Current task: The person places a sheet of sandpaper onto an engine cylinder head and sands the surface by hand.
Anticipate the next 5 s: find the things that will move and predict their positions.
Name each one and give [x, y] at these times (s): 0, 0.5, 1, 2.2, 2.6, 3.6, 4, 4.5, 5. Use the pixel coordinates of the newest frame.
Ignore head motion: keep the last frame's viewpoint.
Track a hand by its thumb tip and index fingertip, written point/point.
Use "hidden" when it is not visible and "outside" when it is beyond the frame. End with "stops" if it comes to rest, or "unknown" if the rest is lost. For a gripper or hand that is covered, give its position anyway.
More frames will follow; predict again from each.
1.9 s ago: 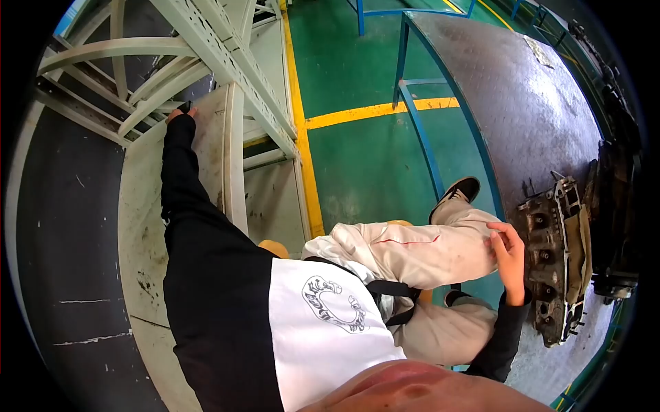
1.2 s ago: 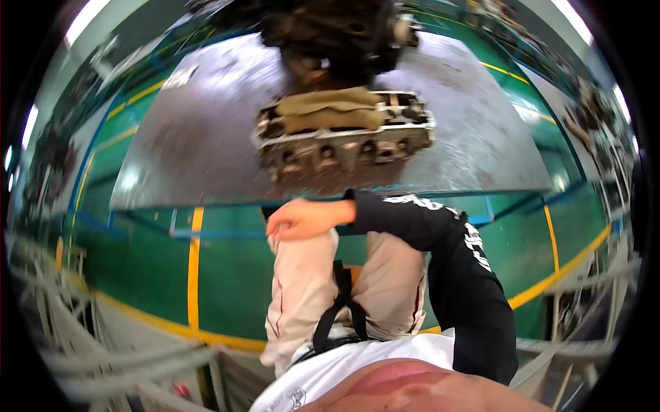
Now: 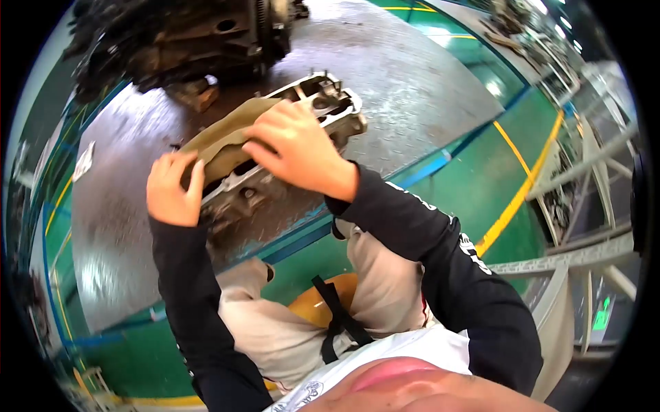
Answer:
olive-brown sandpaper sheet: [233, 138] [217, 149] [227, 147] [214, 150] [212, 152] [221, 153] stops
left hand: [198, 164]/[193, 155] [339, 243]/[313, 250] [201, 178]/[205, 192] [193, 158]/[189, 160] [181, 164]/[177, 164] [322, 196]/[305, 193] [368, 231]/[346, 234] stops
right hand: [253, 149]/[254, 135] [232, 141]/[234, 135] [237, 130]/[235, 120] [235, 129]/[236, 124] [236, 134]/[232, 121] [242, 139]/[242, 123] [244, 134]/[245, 122] [239, 135]/[241, 123] [234, 137]/[238, 127]

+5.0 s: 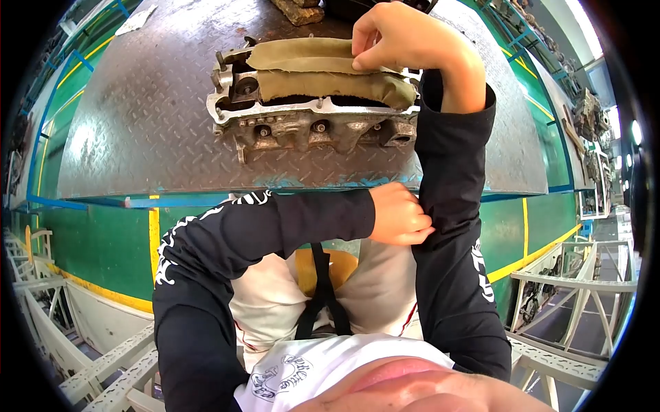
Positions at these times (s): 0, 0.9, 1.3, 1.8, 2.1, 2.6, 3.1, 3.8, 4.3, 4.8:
olive-brown sandpaper sheet: [325, 70] [320, 71] [314, 73] [310, 71] [314, 70] [317, 72] [331, 71] [324, 68] stops
left hand: [426, 230]/[404, 225] [426, 232]/[403, 226] [423, 234]/[397, 228] [423, 234]/[397, 227] [422, 233]/[395, 227] [411, 230]/[398, 226] [424, 234]/[404, 227] stops
right hand: [366, 66]/[370, 59] [339, 54]/[346, 44] [291, 65]/[295, 59] [293, 49]/[291, 45] [293, 40]/[293, 35] [295, 42]/[299, 25] [359, 45]/[365, 42] [350, 55]/[344, 41] [343, 52]/[339, 38] [348, 55]/[348, 42]

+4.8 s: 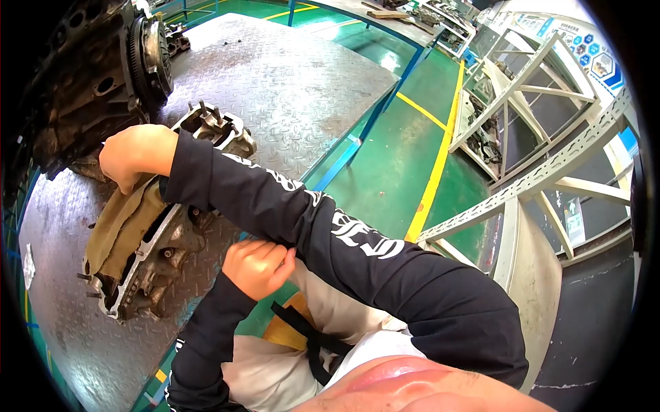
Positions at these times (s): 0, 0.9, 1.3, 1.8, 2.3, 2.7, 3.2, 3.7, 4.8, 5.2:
olive-brown sandpaper sheet: [126, 216] [126, 220] [127, 220] [124, 224] [69, 319] [69, 319] [69, 319] [112, 243] [119, 231] [120, 233]
right hand: [130, 192]/[125, 180] [129, 188]/[116, 186] [127, 191]/[112, 188] [99, 208]/[95, 188] [159, 399]/[141, 371] [153, 392]/[144, 371] [122, 348]/[123, 328] [114, 187]/[119, 187] [109, 223]/[122, 202] [107, 224]/[115, 205]

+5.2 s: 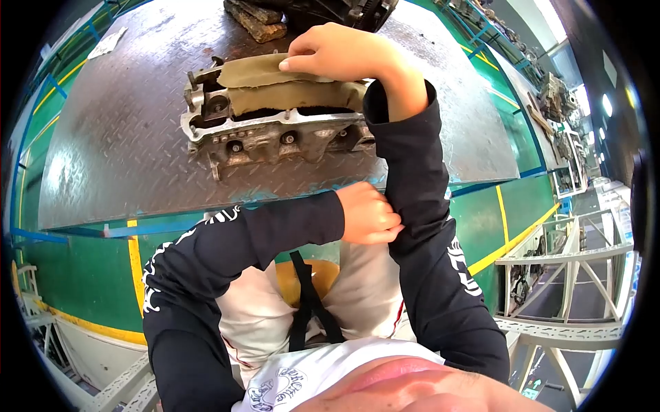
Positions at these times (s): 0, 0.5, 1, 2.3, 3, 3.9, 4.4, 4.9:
olive-brown sandpaper sheet: [294, 83] [290, 85] [288, 84] [308, 86] [303, 85] [313, 83] [307, 82] [302, 85]
right hand: [282, 65]/[294, 62] [271, 70]/[281, 65] [259, 61]/[258, 57] [287, 82]/[299, 77] [304, 67]/[311, 66] [337, 68]/[334, 68] [330, 64]/[323, 61] [334, 66]/[329, 61]

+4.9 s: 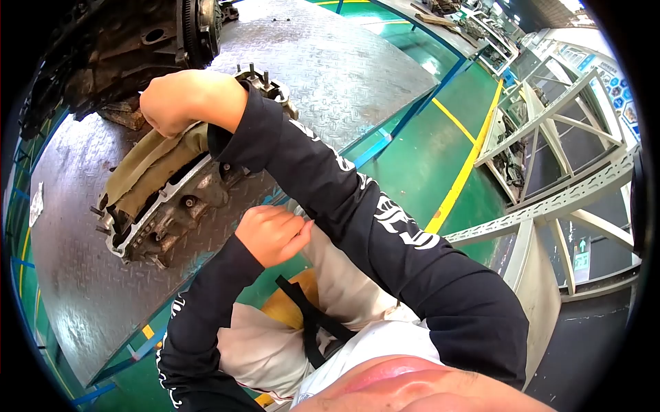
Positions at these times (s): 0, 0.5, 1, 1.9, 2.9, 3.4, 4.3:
right hand: [173, 126]/[170, 124] [171, 124]/[169, 123] [172, 125]/[168, 127] [174, 133]/[165, 133] [172, 137]/[165, 130] stops

